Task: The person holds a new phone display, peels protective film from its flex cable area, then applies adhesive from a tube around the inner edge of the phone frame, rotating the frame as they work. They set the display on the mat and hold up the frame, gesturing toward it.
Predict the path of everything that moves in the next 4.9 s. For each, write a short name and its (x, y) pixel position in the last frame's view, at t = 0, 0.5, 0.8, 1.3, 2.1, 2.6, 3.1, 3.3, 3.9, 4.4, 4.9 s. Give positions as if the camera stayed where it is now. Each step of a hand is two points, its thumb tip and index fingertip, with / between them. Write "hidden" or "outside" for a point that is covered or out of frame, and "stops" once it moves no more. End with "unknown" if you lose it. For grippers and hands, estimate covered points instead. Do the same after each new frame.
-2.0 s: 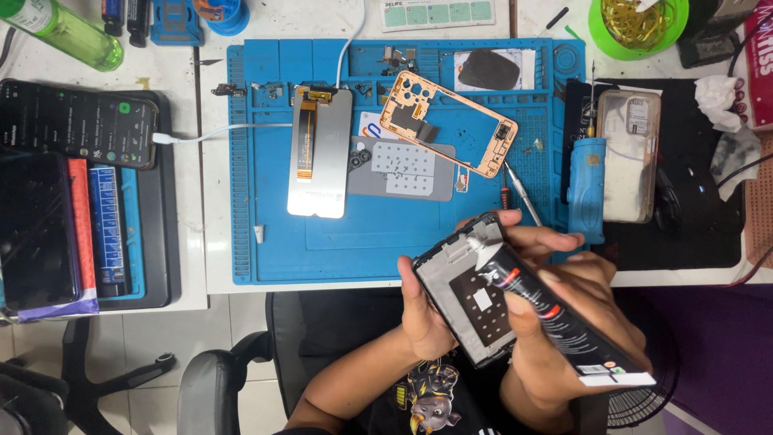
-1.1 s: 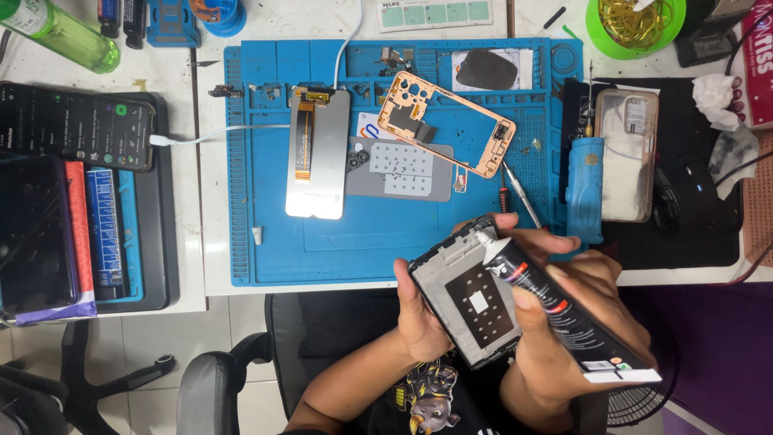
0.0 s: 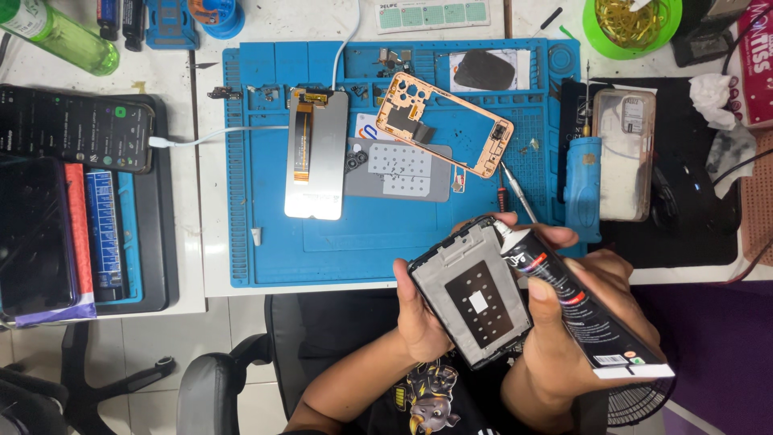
black phone frame with silver plate: (473, 295) (453, 277) (458, 273) (498, 256) (494, 243) (495, 244) (497, 247) (496, 249) (493, 252) stops
black adhesive tube: (577, 308) (603, 325) (612, 294) (670, 227) (488, 343) (489, 340) (498, 335) (493, 340) (505, 335) (520, 328) (510, 333)
left hand: (385, 258)/(516, 219) (352, 263)/(444, 192) (343, 258)/(431, 197) (422, 207)/(529, 204) (413, 234)/(498, 225) (413, 229)/(501, 222) (415, 232)/(504, 223) (414, 232)/(506, 217) (412, 229)/(518, 210) (408, 235)/(517, 209) (405, 235)/(516, 208)
right hand: (535, 284)/(572, 265) (608, 321)/(607, 300) (624, 302)/(597, 258) (698, 232)/(695, 194) (445, 330)/(474, 295) (451, 324)/(476, 291) (459, 324)/(484, 294) (459, 322)/(486, 293) (469, 315)/(495, 289) (481, 315)/(511, 291) (475, 313)/(501, 291)

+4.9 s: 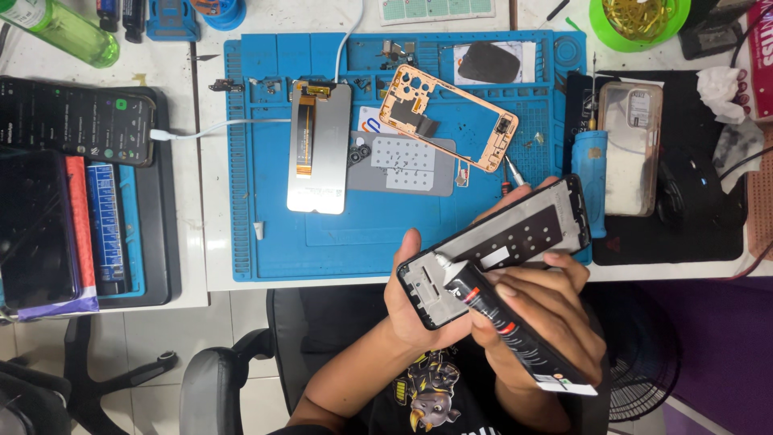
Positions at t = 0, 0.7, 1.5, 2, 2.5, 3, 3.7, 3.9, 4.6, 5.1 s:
black phone frame with silver plate: (493, 250) (494, 251) (491, 253) (490, 255) (487, 256) (485, 258) (483, 260) (483, 261) (478, 264) (477, 268)
black adhesive tube: (515, 327) (528, 322) (550, 313) (547, 314) (551, 313) (556, 312) (570, 309) (571, 309) (580, 309) (576, 315)
left hand: (409, 229)/(520, 202) (405, 225)/(530, 195) (400, 226)/(527, 194) (399, 227)/(527, 197) (395, 229)/(520, 197) (393, 230)/(518, 201) (391, 230)/(518, 201) (392, 232)/(518, 202) (386, 233)/(512, 207) (384, 235)/(508, 214)
right hand: (479, 307)/(505, 285) (494, 299)/(523, 281) (508, 289)/(540, 275) (510, 289)/(541, 277) (517, 286)/(546, 272) (517, 286)/(549, 274) (530, 282)/(562, 270) (535, 282)/(566, 272) (541, 281)/(575, 271) (546, 285)/(578, 277)

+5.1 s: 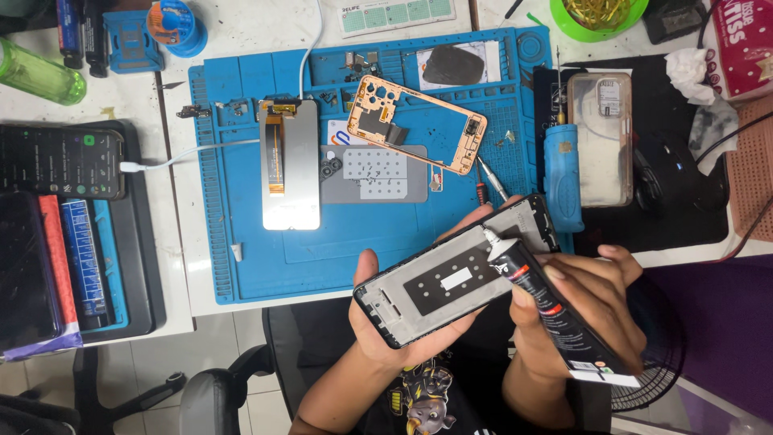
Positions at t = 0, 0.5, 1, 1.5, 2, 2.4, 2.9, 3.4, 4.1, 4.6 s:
black adhesive tube: (557, 312) (574, 308) (570, 310) (582, 310) (592, 303) (591, 304) (599, 303) stops
right hand: (525, 283)/(557, 273) (534, 278)/(569, 267) (535, 277)/(570, 266) (548, 278)/(583, 267) (556, 275)/(591, 264) (558, 271)/(594, 261) (564, 271)/(601, 259) (561, 275)/(601, 261) (566, 273)/(607, 261) (568, 272)/(608, 262)

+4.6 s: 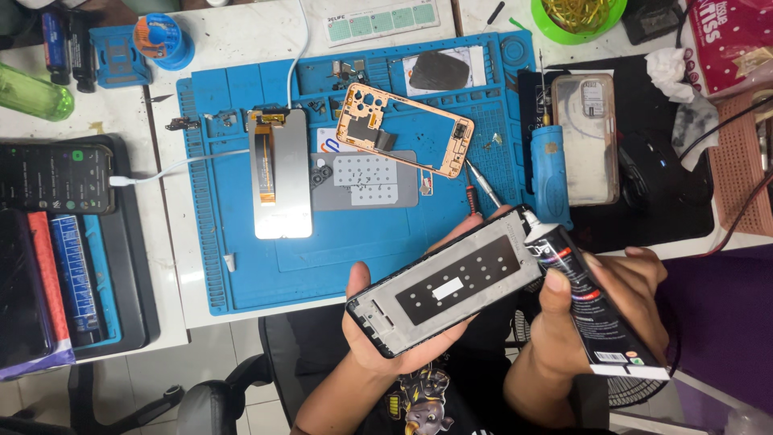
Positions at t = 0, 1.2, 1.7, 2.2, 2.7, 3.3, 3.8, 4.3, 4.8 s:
black phone frame with silver plate: (447, 283) (441, 261) (445, 275) (450, 282) (449, 284) (449, 285) (446, 285) (412, 242) (381, 207)
black adhesive tube: (589, 302) (581, 322) (516, 333) (503, 321) (508, 317) (514, 315) (528, 312) (692, 266) (679, 246)
left hand: (350, 259)/(479, 220) (386, 258)/(472, 200) (389, 283)/(479, 206) (396, 297)/(482, 211) (396, 297)/(488, 214) (398, 298)/(487, 215) (393, 289)/(480, 212) (357, 222)/(436, 185) (379, 236)/(363, 144)
right hand: (557, 271)/(597, 260) (556, 330)/(584, 289) (476, 325)/(514, 291) (468, 306)/(506, 282) (470, 300)/(508, 277) (477, 300)/(513, 277) (493, 302)/(530, 282) (718, 296)/(666, 272) (710, 270)/(657, 253)

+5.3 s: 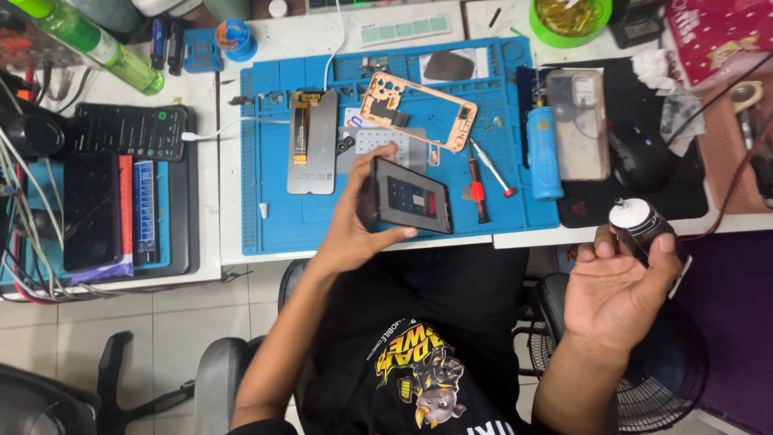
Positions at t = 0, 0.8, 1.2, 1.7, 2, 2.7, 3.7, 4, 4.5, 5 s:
black phone frame with silver plate: (408, 197) (388, 218) (390, 223) (398, 223) stops
black adhesive tube: (646, 236) (571, 224) (550, 227) (505, 227) (459, 218) (467, 227) (484, 236) (480, 259) (529, 232) (567, 117)
small white tube cap: (263, 210) (263, 210) (263, 210) (263, 210) (253, 211) (342, 244) hidden hidden (431, 210) (438, 137)
left hand: (415, 232)/(391, 160) (373, 254)/(350, 192) (375, 271)/(351, 198) (307, 231)/(262, 210) (277, 222)/(265, 219) (389, 270)/(364, 242) (367, 283)/(368, 246) (371, 273)/(380, 240) (429, 225)/(430, 226) (447, 166)/(443, 170)
right hand: (670, 243)/(639, 231) (588, 218)/(570, 212) (564, 225)/(543, 209) (503, 229)/(495, 208) (443, 227)/(436, 201) (457, 256)/(440, 226) (431, 264)/(433, 231) (415, 271)/(426, 234) (463, 255)/(481, 215) (487, 157)/(502, 118)

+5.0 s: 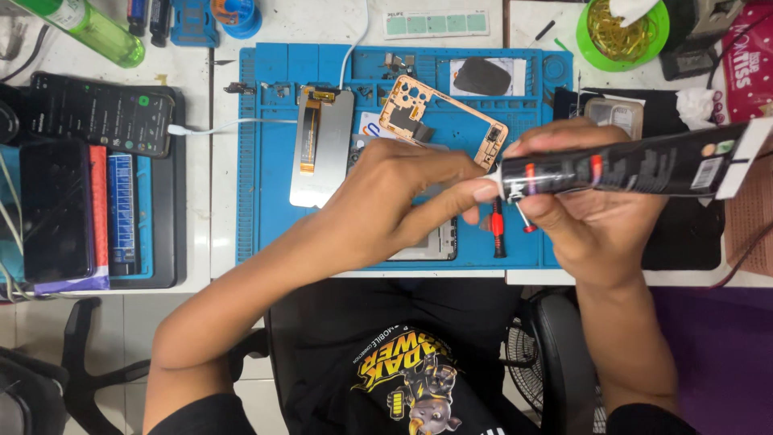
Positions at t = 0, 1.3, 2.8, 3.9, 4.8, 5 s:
black phone frame with silver plate: (423, 242) (407, 239) (442, 337) (444, 334) (450, 334) (453, 330)
black adhesive tube: (628, 167) (499, 88) stops
small white tube cap: (489, 181) hidden (526, 134) stops
left hand: (485, 203)/(476, 201) (350, 281)/(341, 167) (381, 275)/(510, 311) (389, 271)/(504, 306) (397, 286)/(482, 296) (398, 285)/(479, 294)
right hand: (529, 196)/(549, 149) (481, 193)/(505, 118) (523, 356)/(516, 237) (536, 378)/(512, 247) (553, 374)/(523, 254) (574, 385)/(536, 259)

